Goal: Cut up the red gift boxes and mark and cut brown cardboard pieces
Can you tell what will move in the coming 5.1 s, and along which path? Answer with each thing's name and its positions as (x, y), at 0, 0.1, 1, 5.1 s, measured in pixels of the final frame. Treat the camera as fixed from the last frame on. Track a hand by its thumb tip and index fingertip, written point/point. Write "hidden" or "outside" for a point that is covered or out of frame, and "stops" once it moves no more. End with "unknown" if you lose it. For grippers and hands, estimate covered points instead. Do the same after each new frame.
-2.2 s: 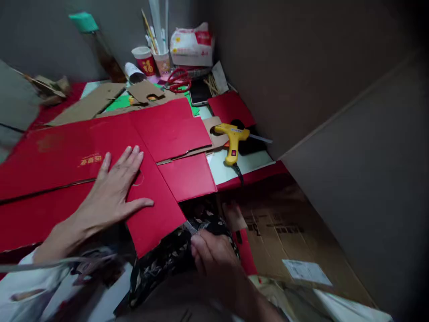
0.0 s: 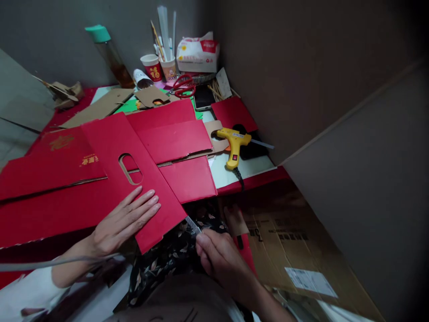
utility knife: (194, 227) (190, 224) (194, 226) (207, 200)
folded red cardboard strip with handle slot: (133, 177) (132, 177) (136, 178) (115, 176)
left hand: (136, 224)/(158, 208) (137, 224)/(158, 208) (140, 228)/(159, 212) (94, 157)/(104, 145)
right hand: (197, 232)/(199, 258) (194, 227)/(194, 253) (205, 242)/(200, 254) (216, 208)/(209, 209)

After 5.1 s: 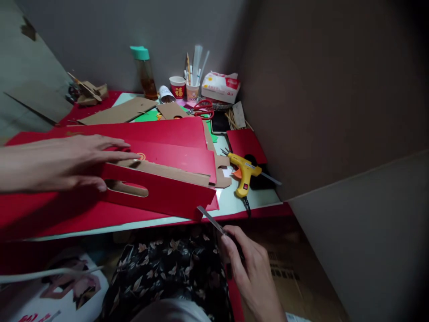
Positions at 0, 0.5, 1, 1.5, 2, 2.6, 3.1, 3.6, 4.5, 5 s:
utility knife: (217, 226) (228, 228) (213, 233) (205, 227) (206, 231) (202, 236) (200, 238) (194, 238) (198, 248) (218, 216)
folded red cardboard strip with handle slot: (131, 185) (135, 187) (140, 190) (145, 192) (143, 192) (140, 194) (141, 194) (138, 195) (127, 207) (164, 186)
right hand: (227, 237)/(218, 236) (235, 238)/(226, 234) (222, 240)/(213, 247) (209, 228)/(203, 238) (210, 235)/(213, 254) (207, 242)/(203, 255) (206, 244)/(201, 261) (200, 245)/(196, 264) (206, 255)/(201, 269) (224, 223)/(223, 237)

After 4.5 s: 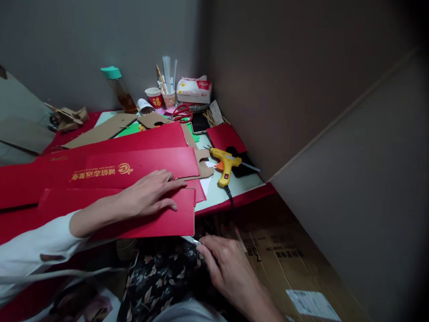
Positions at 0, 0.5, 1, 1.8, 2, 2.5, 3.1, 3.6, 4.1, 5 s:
utility knife: (194, 241) (206, 207) (206, 210) (194, 213) (191, 222) (182, 220) (176, 230) (168, 232) (158, 233) (163, 233)
folded red cardboard strip with handle slot: (117, 215) (149, 189) (148, 192) (144, 199) (143, 199) (143, 200) (143, 205) (147, 206) (148, 206) (141, 207)
left hand: (180, 204)/(186, 187) (192, 172)/(180, 169) (191, 174)/(181, 173) (192, 176)/(183, 176) (192, 177)/(182, 176) (190, 177)/(181, 176) (191, 179)/(182, 177) (192, 180)/(183, 178) (193, 180)/(182, 178) (169, 188)/(155, 184)
right hand: (201, 245)/(200, 260) (212, 212)/(215, 225) (212, 214)/(214, 229) (198, 214)/(198, 225) (199, 225)/(199, 241) (189, 225)/(189, 240) (183, 233)/(184, 252) (174, 237)/(173, 254) (163, 239)/(162, 253) (171, 235)/(172, 253)

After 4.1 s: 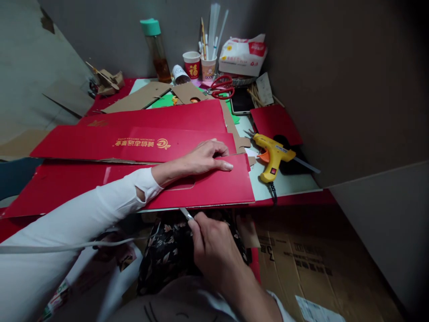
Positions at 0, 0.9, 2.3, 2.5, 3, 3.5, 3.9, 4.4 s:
utility knife: (188, 216) (193, 216) (204, 210) (201, 210) (189, 211) (179, 217) (175, 224) (166, 230)
folded red cardboard strip with handle slot: (180, 186) (176, 187) (207, 179) (209, 178) (210, 177) (210, 176) (214, 175) (215, 171)
left hand: (231, 168)/(219, 163) (206, 172)/(192, 164) (229, 153)/(218, 151) (229, 153)/(219, 151) (226, 150)/(218, 148) (226, 148)/(219, 148) (223, 145)/(217, 146) (222, 143)/(215, 143)
right hand: (193, 222)/(190, 236) (202, 221)/(200, 238) (211, 213)/(208, 227) (205, 215)/(201, 228) (194, 216)/(192, 228) (186, 221)/(185, 235) (180, 230)/(180, 243) (173, 237)/(172, 249)

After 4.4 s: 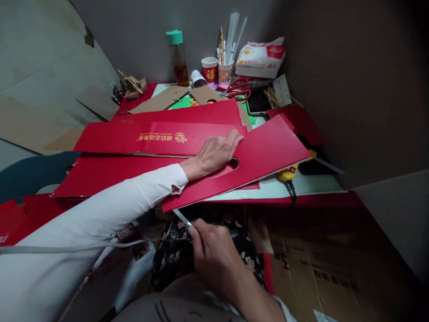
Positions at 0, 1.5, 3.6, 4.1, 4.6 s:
utility knife: (184, 220) (278, 179) (221, 74) (213, 71) (214, 64)
folded red cardboard strip with handle slot: (231, 168) (203, 137) (170, 117) (172, 120) (178, 121)
left hand: (240, 141)/(232, 141) (198, 85)/(198, 94) unknown
right hand: (191, 227)/(190, 239) (246, 186)/(249, 195) (205, 85)/(204, 88) (202, 84)/(197, 97) (206, 77)/(198, 99)

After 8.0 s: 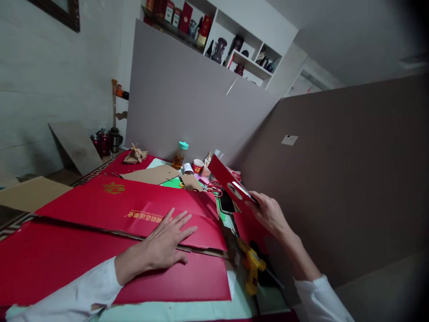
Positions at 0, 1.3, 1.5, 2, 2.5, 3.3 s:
utility knife: (249, 196) (230, 190) (216, 196) (215, 201) (210, 211) (219, 231)
folded red cardboard strip with handle slot: (236, 194) (225, 198) (216, 188) stops
large red cardboard panel with gold logo: (137, 210) (152, 212) (154, 214) (159, 221) (157, 228) (165, 226)
left hand: (187, 257)/(196, 228) (184, 248)/(196, 236) (187, 257)/(198, 245) (187, 260)/(202, 252) (182, 291)/(201, 280) (174, 277)/(198, 264)
right hand: (246, 200)/(243, 195) (230, 197)/(231, 193) (216, 202)/(216, 197) (213, 208)/(215, 205) (204, 218)/(209, 217) (213, 243)/(216, 246)

